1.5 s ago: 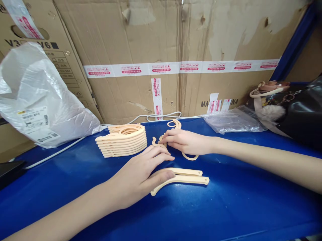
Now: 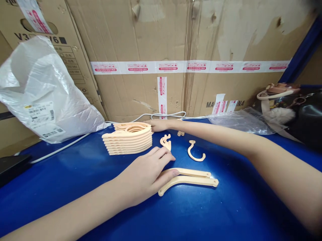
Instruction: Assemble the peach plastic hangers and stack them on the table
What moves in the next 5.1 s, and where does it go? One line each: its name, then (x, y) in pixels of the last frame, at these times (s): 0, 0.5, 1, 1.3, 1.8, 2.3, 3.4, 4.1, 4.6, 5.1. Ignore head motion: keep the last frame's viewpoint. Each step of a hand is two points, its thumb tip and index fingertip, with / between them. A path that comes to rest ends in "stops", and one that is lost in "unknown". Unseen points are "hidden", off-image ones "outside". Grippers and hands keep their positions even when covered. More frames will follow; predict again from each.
peach curved hanger arm: (186, 172) (186, 172) (186, 172) (186, 172) (186, 172) (186, 172) (187, 172) (156, 155) (165, 157) (170, 157)
peach hanger hook: (194, 154) (194, 154) (194, 154) (194, 154) (194, 154) (194, 154) (197, 152) (186, 139) stops
small peach hanger clip: (166, 142) (166, 142) (170, 150) (173, 153) (169, 149) (170, 149) (173, 148) stops
small peach hanger clip: hidden (173, 124) (176, 145) (178, 145) (177, 144) (178, 144) (181, 142) stops
left hand: (178, 171)/(178, 164) (173, 162)/(177, 164) (172, 162)/(174, 165) (176, 168)/(181, 165) (174, 163)/(174, 156) (175, 166)/(176, 159) (175, 187)/(171, 189) (167, 135)/(171, 151) (171, 159)/(167, 168) (175, 162)/(181, 154)
right hand: (142, 132)/(137, 129) (168, 124)/(159, 121) (180, 148)/(170, 143) (181, 145)/(174, 142) (182, 146)/(176, 146) (183, 145)/(177, 145) (196, 143)/(194, 145) (183, 145)/(181, 147) (185, 145)/(176, 129) (185, 147)/(175, 132)

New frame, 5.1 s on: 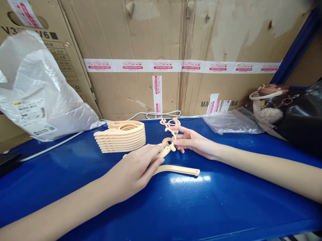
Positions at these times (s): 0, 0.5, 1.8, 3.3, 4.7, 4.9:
peach curved hanger arm: (160, 155) (145, 156) (145, 155) (149, 170) (142, 179) (142, 181)
peach curved hanger arm: (174, 169) (174, 169) (174, 169) (175, 161) (175, 162) (174, 165)
peach hanger hook: (173, 137) (173, 140) (174, 137) (164, 132) (163, 135) (165, 136)
left hand: (162, 159)/(170, 151) (162, 163)/(168, 157) (160, 161)/(173, 152) (170, 156)/(167, 163) (172, 158)/(174, 156) (173, 159)/(176, 158)
right hand: (173, 144)/(166, 130) (172, 147)/(165, 132) (174, 145)/(167, 129) (177, 159)/(175, 168) (178, 169)/(169, 160) (179, 171)/(173, 164)

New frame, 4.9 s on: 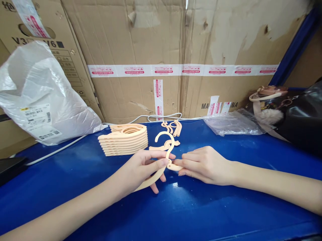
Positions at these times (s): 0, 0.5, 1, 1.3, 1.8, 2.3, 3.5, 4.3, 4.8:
peach curved hanger arm: (147, 183) (140, 189) (140, 189) (142, 188) (139, 176) (139, 174) (193, 154) (188, 157) (186, 164)
peach curved hanger arm: (177, 167) (177, 167) (177, 168) (177, 167) (188, 160) (180, 150) (188, 141) (188, 134) (194, 137)
peach hanger hook: (168, 139) (169, 146) (168, 143) (169, 141) (177, 150) (175, 151) (192, 146) (187, 140) (191, 145)
small peach hanger clip: (157, 148) (157, 148) (157, 148) (157, 148) (157, 148) (157, 148) (167, 150) (167, 152) (167, 163)
left hand: (177, 161)/(179, 160) (173, 160)/(177, 164) (174, 163)/(178, 161) (176, 165)/(178, 166) (175, 174)/(168, 183) (174, 176)/(171, 178) (173, 169)/(170, 152) (155, 161)/(164, 157) (155, 155)/(157, 159)
right hand: (182, 173)/(176, 166) (180, 171)/(176, 163) (182, 175)/(175, 164) (183, 173)/(173, 165) (182, 171)/(187, 165) (181, 168)/(181, 152) (201, 139)/(196, 143) (187, 160)/(189, 162) (187, 168)/(185, 164)

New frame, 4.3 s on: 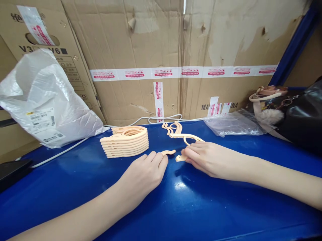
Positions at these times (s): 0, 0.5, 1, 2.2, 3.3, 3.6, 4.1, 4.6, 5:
peach curved hanger arm: (187, 158) (185, 165) (187, 165) (184, 169) (186, 173) (184, 173) (185, 169) (185, 171) (183, 171)
peach curved hanger arm: (187, 136) (194, 138) (190, 137) (188, 139) (185, 147) (187, 143) (177, 141) (181, 136) (181, 137)
peach hanger hook: (187, 141) (190, 147) (188, 145) (186, 148) (184, 154) (184, 151) (176, 147) (179, 142) (180, 142)
small peach hanger clip: (167, 153) (166, 165) (163, 174) (168, 171) (164, 180) (163, 179) (164, 181) (162, 181) hidden
small peach hanger clip: (170, 145) (170, 145) (170, 145) (170, 145) (170, 145) (170, 145) (170, 145) (170, 145) (165, 150)
left hand: (156, 163)/(164, 158) (155, 157)/(157, 160) (176, 175)/(160, 172) (173, 174)/(167, 179) (171, 177)/(160, 184) (169, 178)/(166, 183) (170, 182)/(165, 185) (162, 184)/(163, 184) (159, 174)/(167, 179)
right hand: (186, 162)/(189, 163) (187, 169)/(185, 165) (185, 170)/(178, 166) (184, 174)/(175, 168) (182, 179)/(175, 179) (182, 179)/(175, 169) (187, 146)/(181, 148) (189, 144)/(182, 144) (187, 146)/(182, 145)

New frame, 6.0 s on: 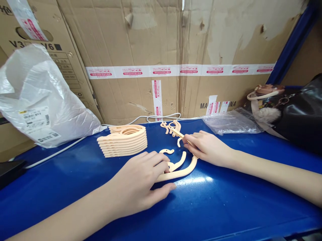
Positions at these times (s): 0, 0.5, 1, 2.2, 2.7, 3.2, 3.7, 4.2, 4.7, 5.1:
peach curved hanger arm: (179, 174) (180, 176) (182, 190) (155, 175) (158, 154) (157, 155) (161, 153) (159, 152) (153, 154) (156, 150)
peach curved hanger arm: (183, 137) (180, 146) (187, 166) (173, 178) (168, 164) (166, 166) (170, 163) (169, 172) (172, 169) (173, 159)
peach hanger hook: (179, 142) (176, 153) (192, 172) (170, 167) (164, 160) (163, 161) (163, 161) (163, 161) hidden hidden
small peach hanger clip: (174, 163) (168, 159) (165, 153) (198, 132) (191, 139) (185, 146) (189, 151) (194, 155) (188, 143) (185, 149)
left hand: (170, 180)/(168, 176) (168, 177)/(179, 164) (177, 195)/(180, 184) (163, 165)/(168, 153) (157, 157)/(161, 157) (155, 158)/(160, 159) (162, 160)/(167, 159) (155, 159)/(160, 161) (176, 171)/(171, 175) (175, 160)/(174, 165)
right hand: (185, 145)/(186, 147) (185, 153)/(189, 153) (181, 159)/(178, 160) (191, 125)/(186, 127) (186, 148)/(179, 150) (186, 149)/(179, 147) (184, 155)/(180, 153) (187, 159)/(181, 163) (187, 144)/(185, 149) (186, 150)/(192, 160)

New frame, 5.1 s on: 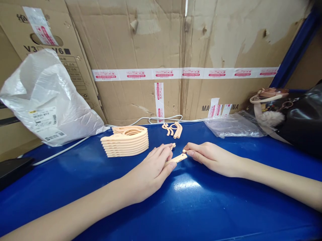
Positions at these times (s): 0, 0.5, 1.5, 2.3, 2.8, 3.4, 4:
peach curved hanger arm: (174, 161) (173, 161) (175, 163) (174, 164) (172, 168) (175, 180) (180, 187)
peach hanger hook: hidden hidden hidden hidden (171, 156) (167, 167) (168, 162)
small peach hanger clip: (186, 151) (191, 156) (193, 159) (195, 161) (198, 161) (190, 156) (195, 178)
left hand: (175, 161)/(175, 166) (175, 163)/(178, 162) (177, 166)/(178, 171) (176, 165)/(178, 170) (170, 159)/(178, 168) (164, 155)/(171, 158) (161, 152)/(168, 152)
right hand: (186, 152)/(193, 162) (182, 160)/(186, 165) (186, 162)/(182, 163) (186, 163)/(188, 168) (190, 169)/(190, 166) (197, 167)/(192, 170) (203, 189)/(188, 191)

